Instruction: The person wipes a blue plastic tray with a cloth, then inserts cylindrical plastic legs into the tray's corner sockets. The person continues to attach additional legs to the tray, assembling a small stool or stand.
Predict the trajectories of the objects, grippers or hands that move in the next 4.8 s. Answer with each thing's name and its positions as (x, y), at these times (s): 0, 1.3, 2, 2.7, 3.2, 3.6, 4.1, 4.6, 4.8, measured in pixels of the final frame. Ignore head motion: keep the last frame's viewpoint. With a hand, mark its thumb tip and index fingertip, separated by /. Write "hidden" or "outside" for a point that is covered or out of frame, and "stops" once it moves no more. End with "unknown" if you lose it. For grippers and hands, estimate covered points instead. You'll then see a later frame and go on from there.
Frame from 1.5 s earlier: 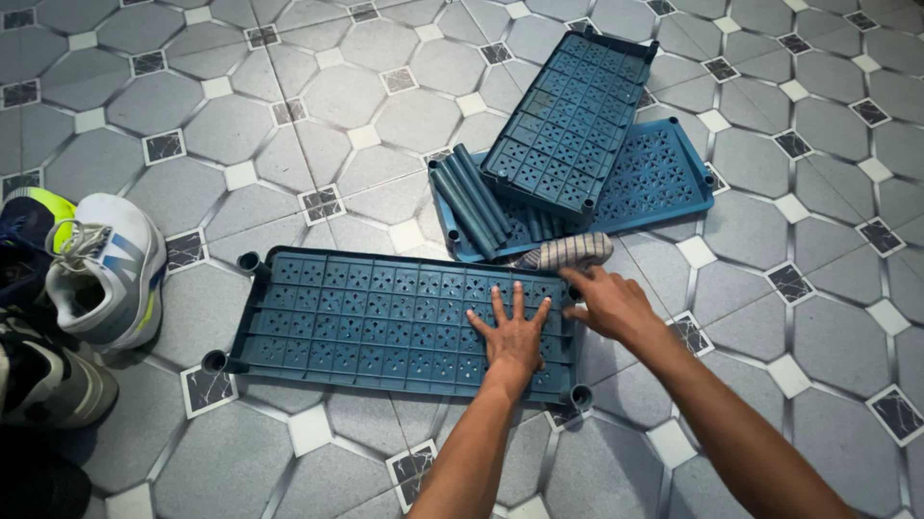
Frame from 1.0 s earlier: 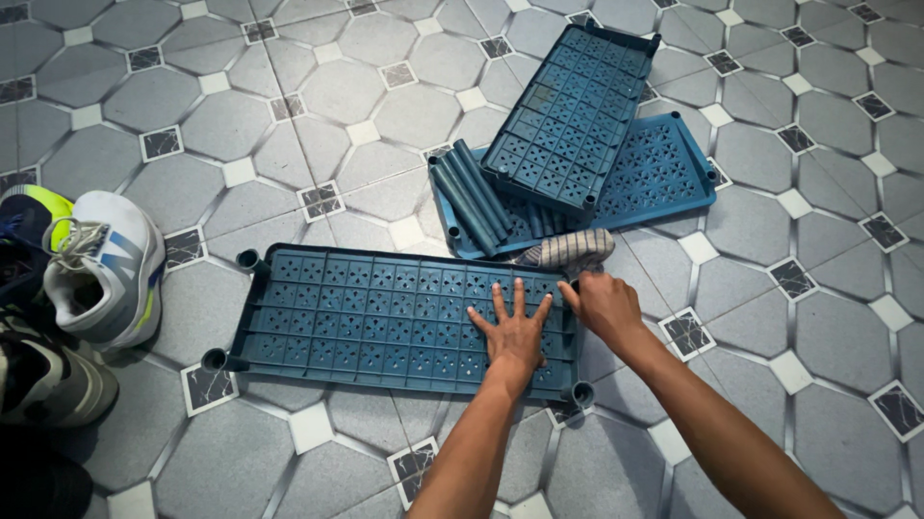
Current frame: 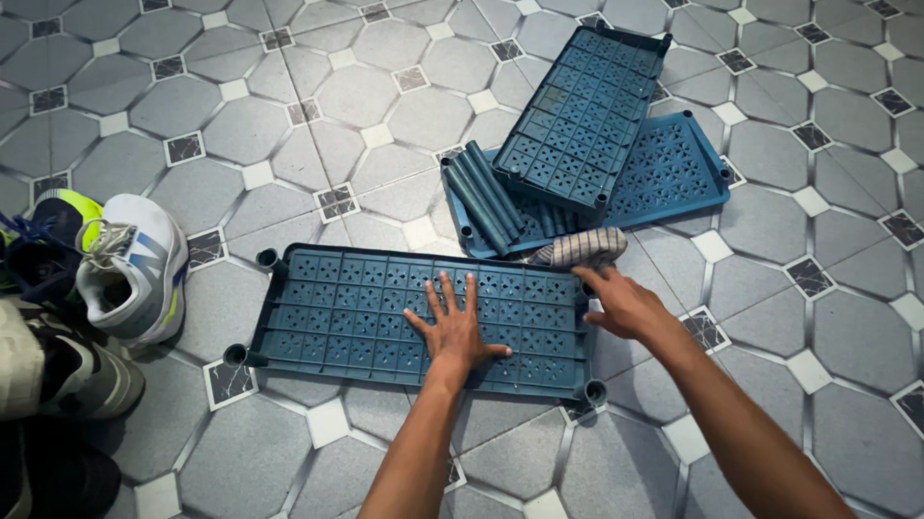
blue perforated plastic tray: (423, 321) (419, 320) (422, 325) (423, 318) (426, 326) (427, 321) (412, 171) (638, 129) (657, 139)
left hand: (509, 356)/(466, 273) (508, 356)/(464, 273) (507, 355)/(462, 272) (454, 325)/(442, 293) (408, 328)/(405, 311) (436, 306)/(433, 290) (486, 233)/(450, 173) (540, 349)/(489, 254) (510, 323)/(521, 261)
right hand: (584, 314)/(578, 271) (581, 298)/(587, 284) (591, 293)/(585, 276) (507, 342)/(514, 315) (443, 388)/(440, 384) (436, 358)/(440, 361) (459, 272)/(470, 271) (580, 224)/(593, 218) (606, 251)/(624, 229)

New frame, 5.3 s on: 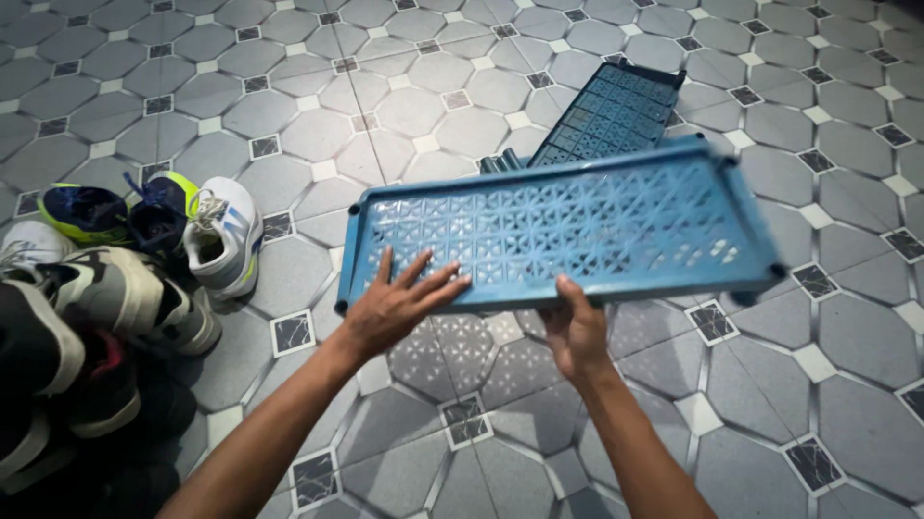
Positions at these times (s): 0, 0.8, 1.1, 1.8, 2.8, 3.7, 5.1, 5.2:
blue perforated plastic tray: (556, 231) (526, 319) (521, 315) (519, 318) (526, 319) (533, 317) (570, 314) (576, 313)
blue plastic tube leg: hidden hidden hidden hidden (525, 192) (523, 185) (431, 218) (446, 199)
left hand: (423, 295)/(468, 282) (428, 367)/(473, 357) (435, 384)/(470, 350) (478, 390)/(486, 329) (435, 302)/(434, 253) (413, 279)/(407, 245) (421, 308)/(404, 292) (430, 306)/(415, 290)
right hand: (563, 284)/(563, 278) (553, 355)/(538, 356) (560, 359)/(550, 364) (540, 366)/(533, 330) (537, 243)/(539, 232) (512, 228)/(522, 226) (399, 249)/(407, 248) (421, 223)/(435, 219)

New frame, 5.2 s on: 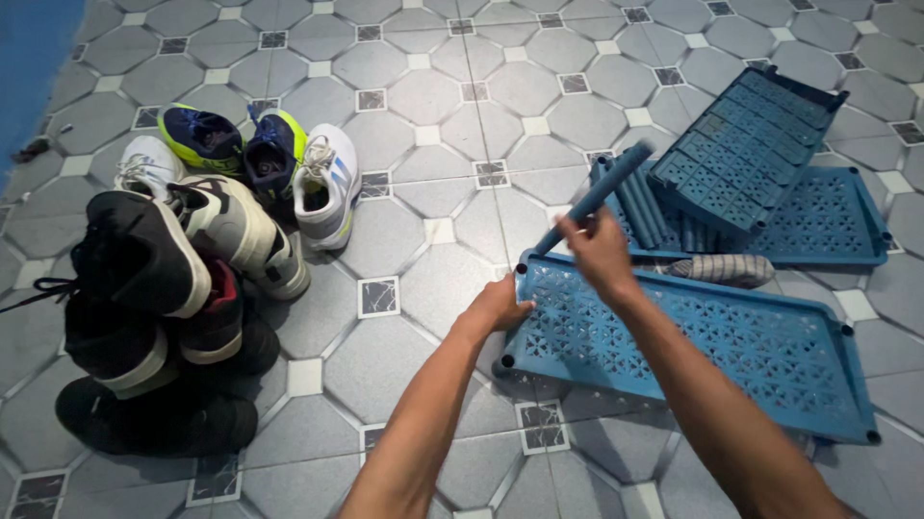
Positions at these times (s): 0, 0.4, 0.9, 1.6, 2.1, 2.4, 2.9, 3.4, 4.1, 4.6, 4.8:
checked grey cloth: (725, 268) (725, 268) (725, 268) (730, 249) (644, 227) (660, 214) (697, 211) (661, 223) (650, 300) (665, 259) (672, 249)
blue plastic tube leg: (592, 200) (592, 233) (590, 216) (591, 209) (598, 246) (622, 249) (645, 240) (609, 248) (585, 235) (525, 208) (531, 226)
left hand: (533, 304)/(517, 283) (531, 293)/(515, 260) (563, 259)/(557, 245) (570, 251)/(564, 245) (598, 260)/(588, 260) (619, 259)/(603, 267) (642, 258)/(616, 268) (606, 259)/(598, 247) (558, 106)/(565, 152) (496, 144)/(479, 147) (496, 170)/(492, 168)
right hand: (560, 221)/(572, 218) (556, 250)/(560, 242) (610, 233)/(608, 234) (742, 252)/(761, 248) (619, 216)/(664, 201) (652, 190)/(668, 189) (691, 172)/(694, 177) (635, 200)/(633, 201) (600, 289)/(579, 273) (634, 243)/(676, 224) (654, 253)/(686, 219)

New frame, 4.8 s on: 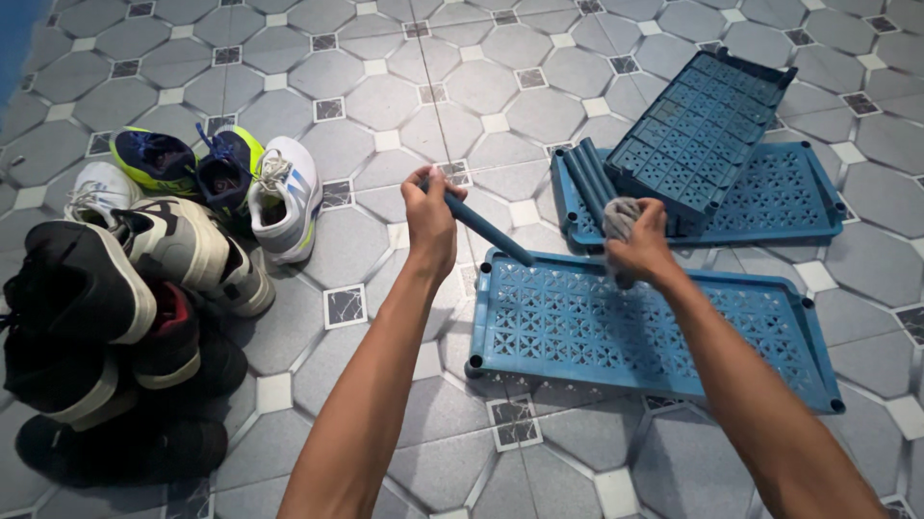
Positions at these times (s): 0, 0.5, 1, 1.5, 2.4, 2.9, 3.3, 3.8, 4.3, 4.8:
blue perforated plastic tray: (650, 329) (650, 329) (650, 329) (645, 330) (647, 325) (645, 326) (650, 324) (637, 329) (636, 341) (674, 308)
checked grey cloth: (621, 234) (627, 321) (655, 299) stops
blue plastic tube leg: (478, 223) (491, 240) (518, 219) (501, 232) (493, 244) (487, 243) (484, 259) (484, 250) (488, 253) (513, 262)
left hand: (436, 171)/(434, 170) (454, 186)/(461, 188) (485, 191)/(488, 186) (488, 291)/(464, 264) (489, 290)/(477, 269) (487, 289)/(476, 269) (491, 287)/(478, 259) (490, 288)/(481, 258) (490, 288)/(482, 262) (521, 303)/(505, 270)
right hand: (609, 239)/(636, 203) (599, 298)/(612, 254) (497, 238)/(504, 228) (484, 248)/(490, 237) (476, 255)/(493, 251) (464, 238)/(476, 220) (494, 236)/(497, 231) (497, 228)/(503, 225) (492, 230)/(501, 230) (471, 222)/(493, 222)

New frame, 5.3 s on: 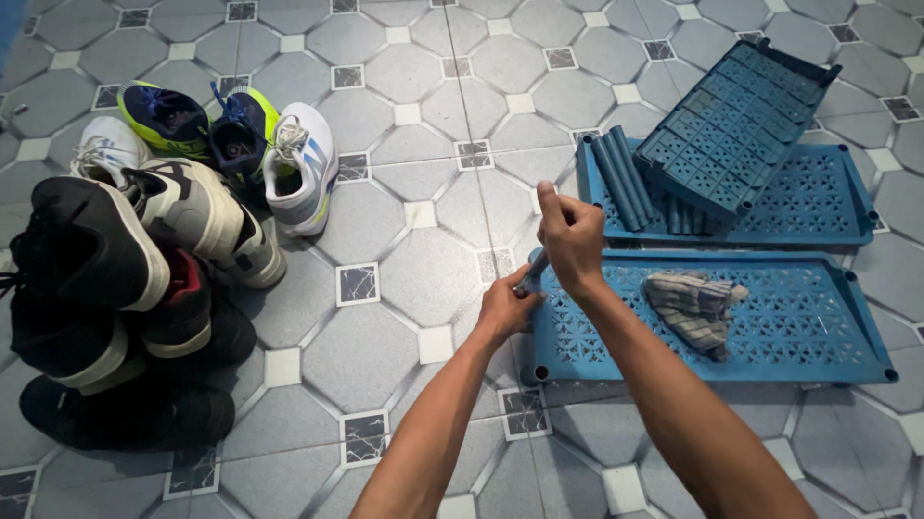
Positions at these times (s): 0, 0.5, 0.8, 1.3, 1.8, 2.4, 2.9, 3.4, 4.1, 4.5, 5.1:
blue plastic tube leg: (541, 261) (537, 260) (533, 272) (539, 252) (543, 256) (553, 258) (553, 258) (554, 255) (565, 243) (565, 245) (556, 258)
left hand: (544, 297)/(532, 261) (543, 294)/(528, 264) (544, 293)/(534, 262) (544, 291)/(534, 261) (547, 285)/(525, 253) (583, 232)/(576, 206) (573, 228)/(566, 199) (580, 228)/(577, 215) (585, 231)/(568, 244) (581, 231)/(570, 239) (580, 234)/(579, 209)
right hand: (545, 189)/(546, 233) (550, 186)/(543, 228) (561, 179)/(553, 221) (543, 199)/(564, 234) (557, 191)/(552, 233) (508, 188)/(525, 135) (506, 190)/(517, 139) (508, 177)/(517, 141) (618, 100)/(636, 163) (571, 127)/(555, 144) (529, 177)/(558, 103)

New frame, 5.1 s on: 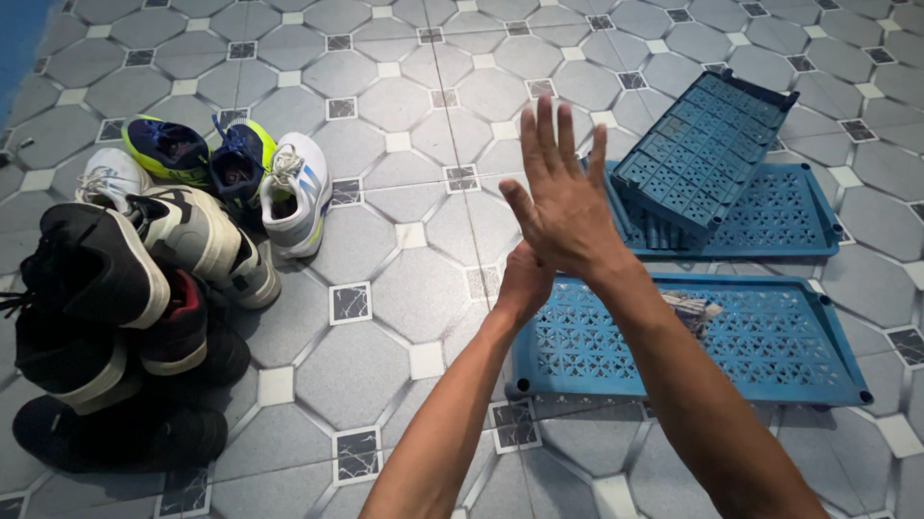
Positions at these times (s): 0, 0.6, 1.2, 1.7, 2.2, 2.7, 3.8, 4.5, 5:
blue perforated plastic tray: (684, 336) (684, 336) (684, 336) (684, 336) (684, 336) (674, 315) (660, 315) stops
checked grey cloth: (690, 313) (690, 313) (690, 313) (690, 313) (690, 313) (690, 313) (625, 290) (584, 317) (616, 305)
blue plastic tube leg: (533, 262) (539, 265) (544, 240) (541, 211) (530, 216) stops
blue plastic tube leg: hidden hidden hidden (614, 198) (616, 190) (605, 186) (539, 255) (546, 309) (574, 304)
left hand: (560, 246)/(559, 223) (564, 252)/(548, 210) (566, 229)/(558, 239) (555, 219)/(539, 205) (534, 267)/(490, 236) (525, 299)/(501, 285) (544, 287)/(537, 273) (547, 318)/(548, 325) (561, 319)/(575, 299)
right hand: (508, 191)/(532, 126) (492, 210)/(514, 152) (608, 189)/(599, 182) (627, 236)/(631, 226) (602, 240)/(618, 233) (604, 226)/(608, 230) (609, 308)/(631, 266) (569, 330)/(563, 282) (599, 332)/(591, 305)

